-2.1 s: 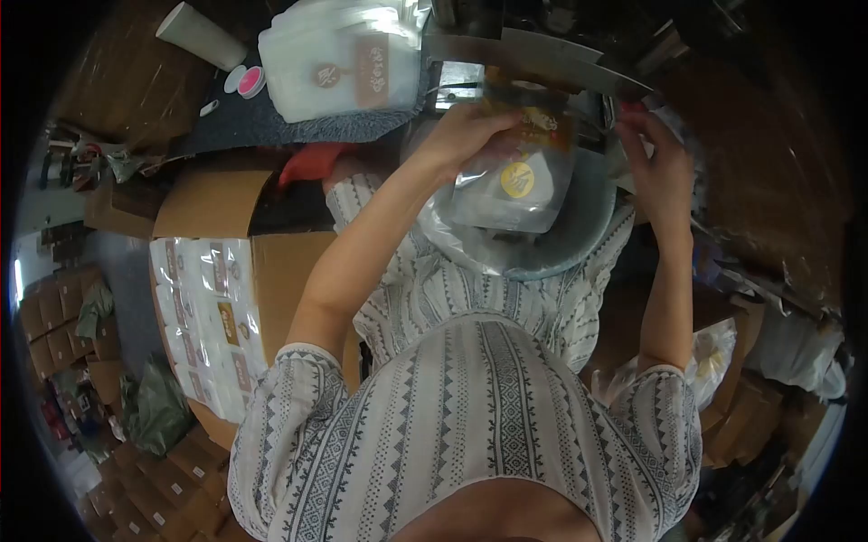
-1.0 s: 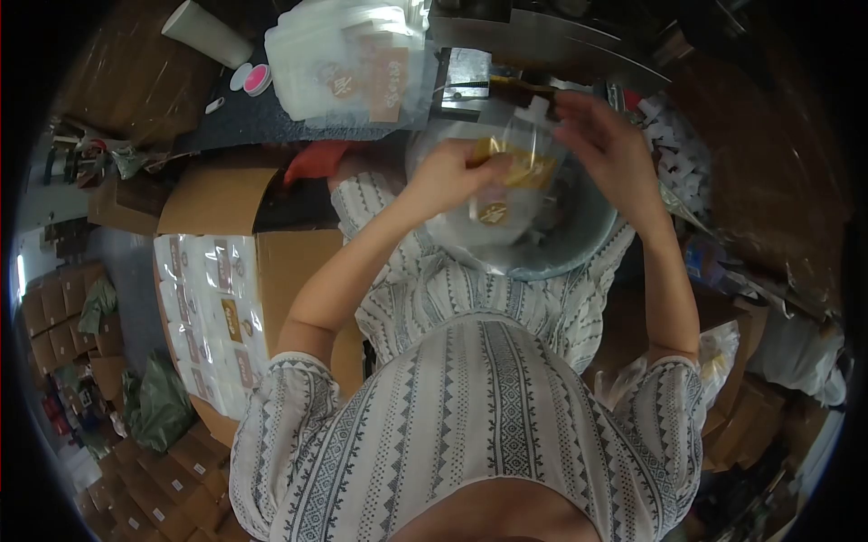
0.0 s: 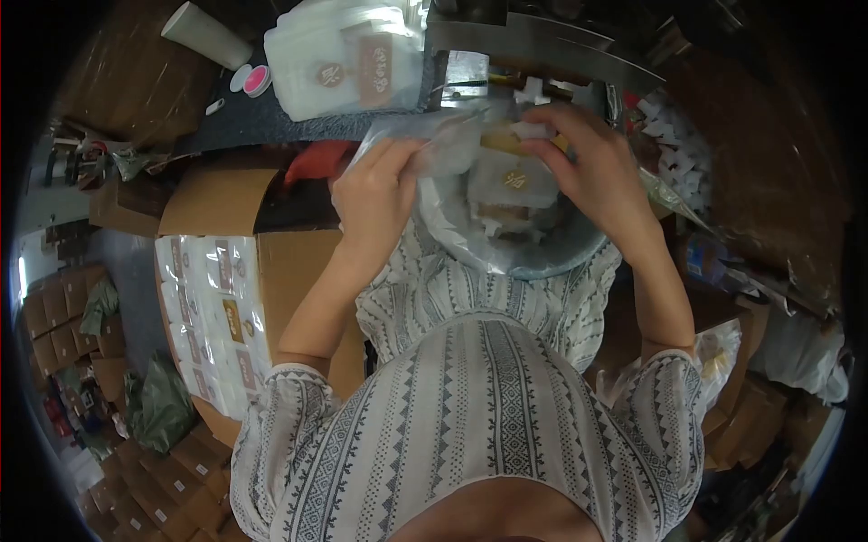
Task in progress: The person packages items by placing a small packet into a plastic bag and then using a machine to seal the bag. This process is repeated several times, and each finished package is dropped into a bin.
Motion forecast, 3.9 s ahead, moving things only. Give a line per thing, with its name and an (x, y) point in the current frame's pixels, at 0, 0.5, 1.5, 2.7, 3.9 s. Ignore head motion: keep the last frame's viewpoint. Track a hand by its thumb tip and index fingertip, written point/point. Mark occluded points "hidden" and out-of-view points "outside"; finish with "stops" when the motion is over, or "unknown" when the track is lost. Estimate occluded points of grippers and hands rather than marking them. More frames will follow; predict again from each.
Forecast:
clear pouch with gold label: (423, 141) (520, 164) (516, 205) hidden hidden
clear pouch with gold label: (347, 73) (347, 73) (481, 154) (521, 157) hidden
clear pouch with gold label: hidden hidden (353, 72) (431, 131) (523, 156)
clear pouch with gold label: hidden hidden hidden (344, 67) (370, 114)
small white plastic spout: hidden hidden (535, 145) (526, 116) hidden
left hand: (417, 155)/(419, 146) (521, 115)/(521, 130) (476, 175)/(480, 167) (431, 147)/(428, 142) (379, 133)/(374, 131)
right hand: (535, 143)/(537, 112) (604, 130)/(610, 111) (531, 158)/(528, 126) (585, 139)/(595, 120) (635, 134)/(640, 120)

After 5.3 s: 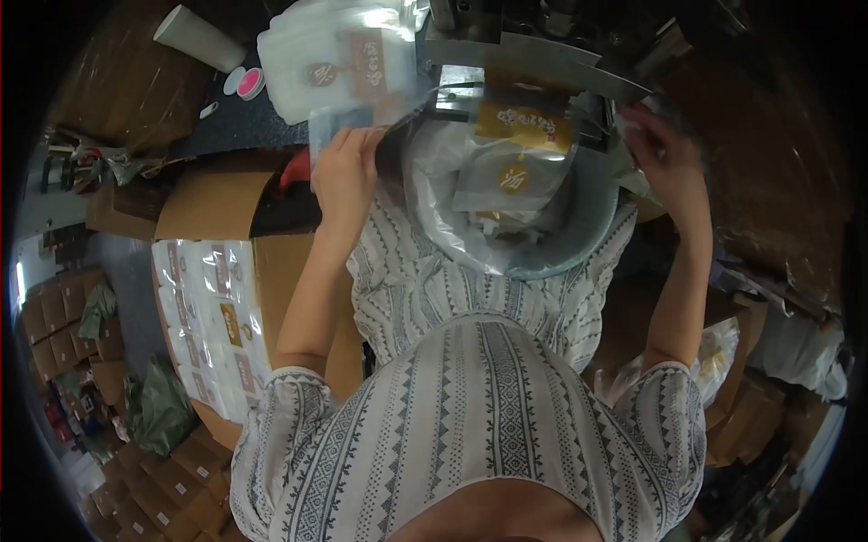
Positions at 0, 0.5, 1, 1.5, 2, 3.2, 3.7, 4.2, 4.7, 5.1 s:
clear pouch with gold label: (369, 119) (507, 190) (518, 165) (518, 165) (518, 165) hidden hidden hidden hidden hidden
clear pouch with gold label: hidden (341, 72) (342, 73) (413, 131) (484, 154) (511, 184) hidden hidden hidden hidden
clear pouch with gold label: hidden hidden hidden (341, 73) (341, 73) (441, 142) (516, 169) (516, 197) stops
clear pouch with gold label: hidden hidden hidden hidden hidden (335, 71) (335, 71) (358, 104) (409, 129) (462, 155)
small white plastic spout: (627, 125) (537, 108) hidden hidden hidden hidden hidden hidden hidden hidden
small white plastic spout: hidden hidden hidden (517, 127) (535, 143) hidden hidden hidden hidden hidden
small white plastic spout: hidden hidden hidden hidden hidden hidden hidden hidden (582, 117) (528, 150)
left hand: (379, 144)/(372, 134) (503, 159)/(498, 158) (412, 103)/(380, 78) (395, 153)/(392, 148) (467, 177)/(462, 169) (448, 168)/(447, 158) (508, 111)/(510, 125) (385, 141)/(382, 109) (407, 148)/(406, 140) (470, 174)/(468, 167)
right hand: (635, 138)/(633, 114) (556, 132)/(554, 107) (634, 147)/(636, 133) (521, 140)/(520, 113) (526, 166)/(524, 136) (520, 148)/(508, 120) (659, 147)/(669, 135) (665, 161)/(671, 148) (599, 136)/(598, 112) (522, 167)/(522, 130)

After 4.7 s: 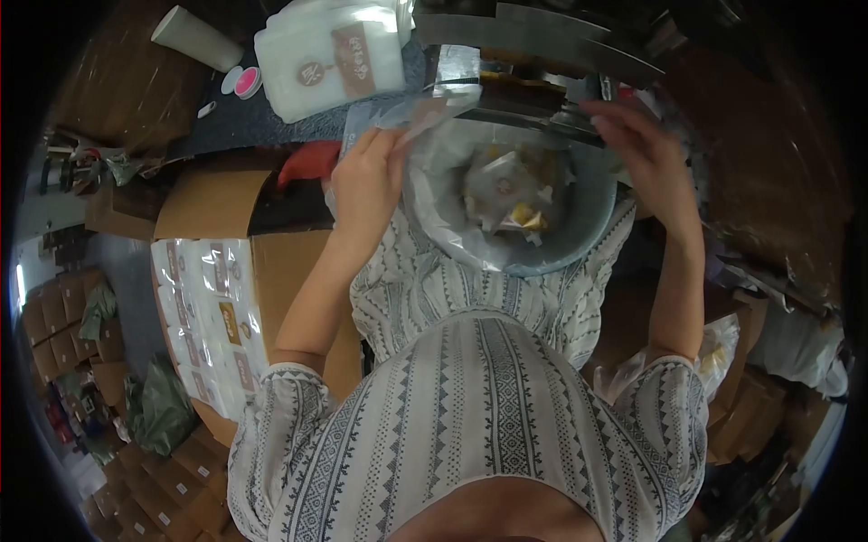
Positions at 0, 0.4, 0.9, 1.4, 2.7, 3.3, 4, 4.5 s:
clear pouch with gold label: (404, 125) (457, 150) (514, 164) (515, 153) hidden hidden hidden hidden
clear pouch with gold label: (331, 70) (331, 70) (331, 70) (361, 116) (513, 155) hidden hidden hidden
clear pouch with gold label: hidden hidden hidden (331, 65) (381, 129) (527, 154) (514, 158) (514, 156)
clear pouch with gold label: hidden hidden hidden hidden (332, 70) (332, 70) (332, 70) (359, 105)
small white plastic spout: (578, 111) (523, 145) hidden hidden hidden hidden hidden hidden
small white plastic spout: hidden hidden hidden hidden (551, 127) (578, 116) hidden hidden
left hand: (403, 144)/(402, 136) (467, 170)/(464, 162) (505, 116)/(499, 121) (370, 139)/(363, 132) (382, 142)/(378, 138) (515, 154)/(509, 145) (509, 98)/(514, 114) (378, 135)/(372, 113)
right hand: (596, 130)/(595, 106) (518, 162)/(518, 125) (646, 115)/(652, 101) (627, 136)/(632, 124) (561, 143)/(556, 114) (584, 130)/(580, 105) (612, 132)/(611, 107) (647, 129)/(644, 110)

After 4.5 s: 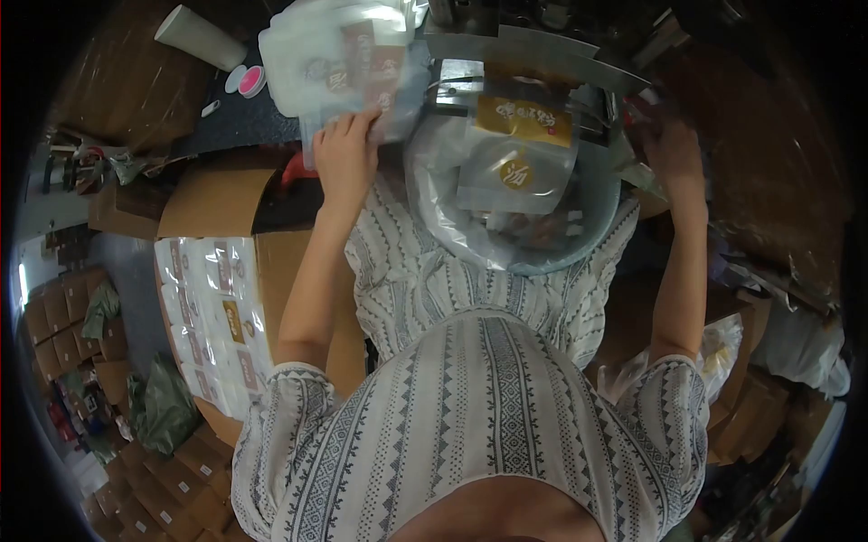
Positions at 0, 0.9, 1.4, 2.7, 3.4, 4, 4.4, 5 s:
clear pouch with gold label: (364, 103) (519, 162) (519, 151) hidden hidden hidden hidden hidden
clear pouch with gold label: hidden (355, 85) (358, 105) (523, 155) (523, 155) hidden hidden hidden
clear pouch with gold label: hidden hidden (336, 60) (365, 89) (416, 126) (471, 147) (515, 160) (518, 149)
clear pouch with gold label: hidden hidden hidden hidden (346, 69) (346, 69) (346, 69) (362, 115)
left hand: (383, 133)/(376, 111) (519, 102)/(524, 115) (383, 133)/(372, 110) (415, 135)/(390, 90) (415, 145)/(410, 140) (473, 169)/(464, 163) (513, 113)/(516, 126) (370, 142)/(366, 132)
right hand: (650, 127)/(647, 109) (631, 114)/(635, 101) (653, 122)/(652, 116) (652, 131)/(658, 124) (636, 133)/(630, 111) (532, 146)/(533, 117) (630, 114)/(634, 104) (626, 123)/(629, 109)

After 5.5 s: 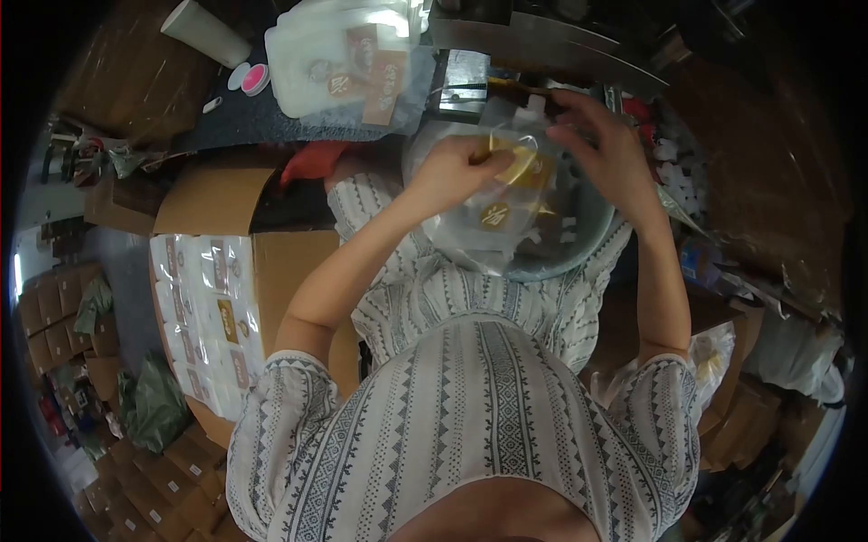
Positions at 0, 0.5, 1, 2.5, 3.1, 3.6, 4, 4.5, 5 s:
clear pouch with gold label: (505, 190) (516, 154) (516, 154) hidden hidden hidden hidden hidden hidden
clear pouch with gold label: (361, 85) (360, 84) (394, 128) (519, 160) hidden hidden hidden hidden hidden
clear pouch with gold label: hidden hidden (340, 66) (368, 115) (508, 174) (519, 160) (519, 160) hidden hidden
clear pouch with gold label: hidden hidden hidden hidden (359, 81) (359, 81) (389, 139) (518, 175) (520, 157)
clear pouch with gold label: hidden hidden hidden hidden hidden hidden (338, 68) (338, 68) (356, 75)
left hand: (509, 164)/(504, 161) (402, 101)/(379, 70) (390, 143)/(389, 138) (373, 142)/(367, 133) (493, 178)/(487, 175) (448, 92)/(421, 69) (401, 146)/(398, 145) (521, 121)/(524, 130) (397, 108)/(373, 81)
right hand: (552, 140)/(549, 111) (648, 157)/(655, 146) (641, 143)/(638, 127) (651, 144)/(649, 126) (539, 142)/(545, 123) (639, 137)/(637, 125) (546, 146)/(543, 118) (585, 130)/(589, 102) (649, 148)/(645, 133)

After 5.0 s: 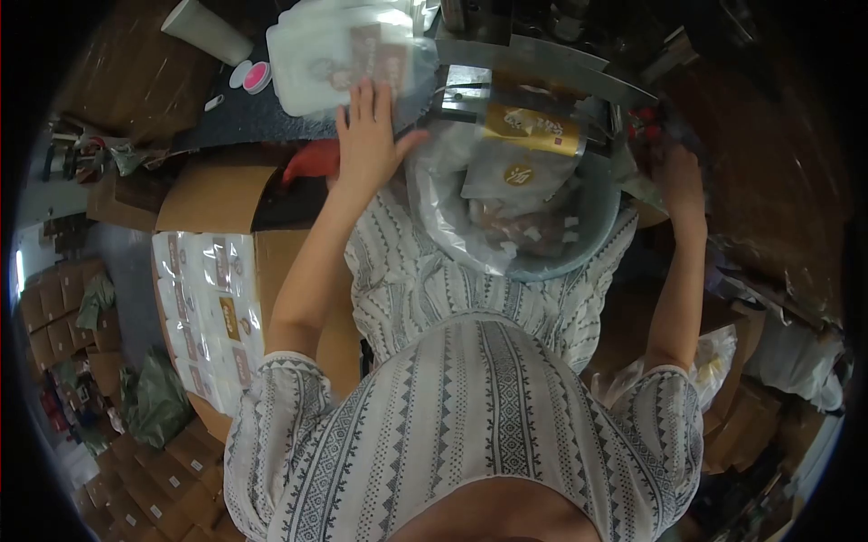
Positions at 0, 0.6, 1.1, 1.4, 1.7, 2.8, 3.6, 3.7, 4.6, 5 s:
clear pouch with gold label: (358, 73) (449, 146) (523, 170) (522, 161) (522, 161) hidden hidden hidden hidden hidden
clear pouch with gold label: hidden (341, 67) (341, 67) (349, 70) (366, 119) (516, 202) (516, 202) (516, 202) hidden hidden
clear pouch with gold label: hidden hidden hidden hidden (361, 72) (366, 79) (429, 135) (448, 146) (525, 159) (525, 159)
clear pouch with gold label: hidden hidden hidden hidden hidden hidden (359, 74) (359, 74) (366, 85) (412, 141)
small white plastic spout: hidden hidden hidden hidden hidden hidden (562, 138) (540, 146) hidden hidden
left hand: (400, 106)/(376, 80) (440, 160)/(439, 151) (515, 123)/(518, 138) (409, 114)/(383, 76) (378, 143)/(371, 131) (413, 109)/(386, 81) (428, 152)/(427, 145) (438, 159)/(436, 151) (397, 110)/(383, 83) (402, 153)/(396, 147)
right hand: (654, 150)/(650, 135) (537, 145)/(544, 129) (650, 141)/(653, 128) (667, 145)/(667, 133) (663, 155)/(664, 144) (681, 188)/(696, 200) (589, 151)/(574, 125) (572, 153)/(552, 130) (646, 136)/(647, 119) (523, 139)/(517, 113)

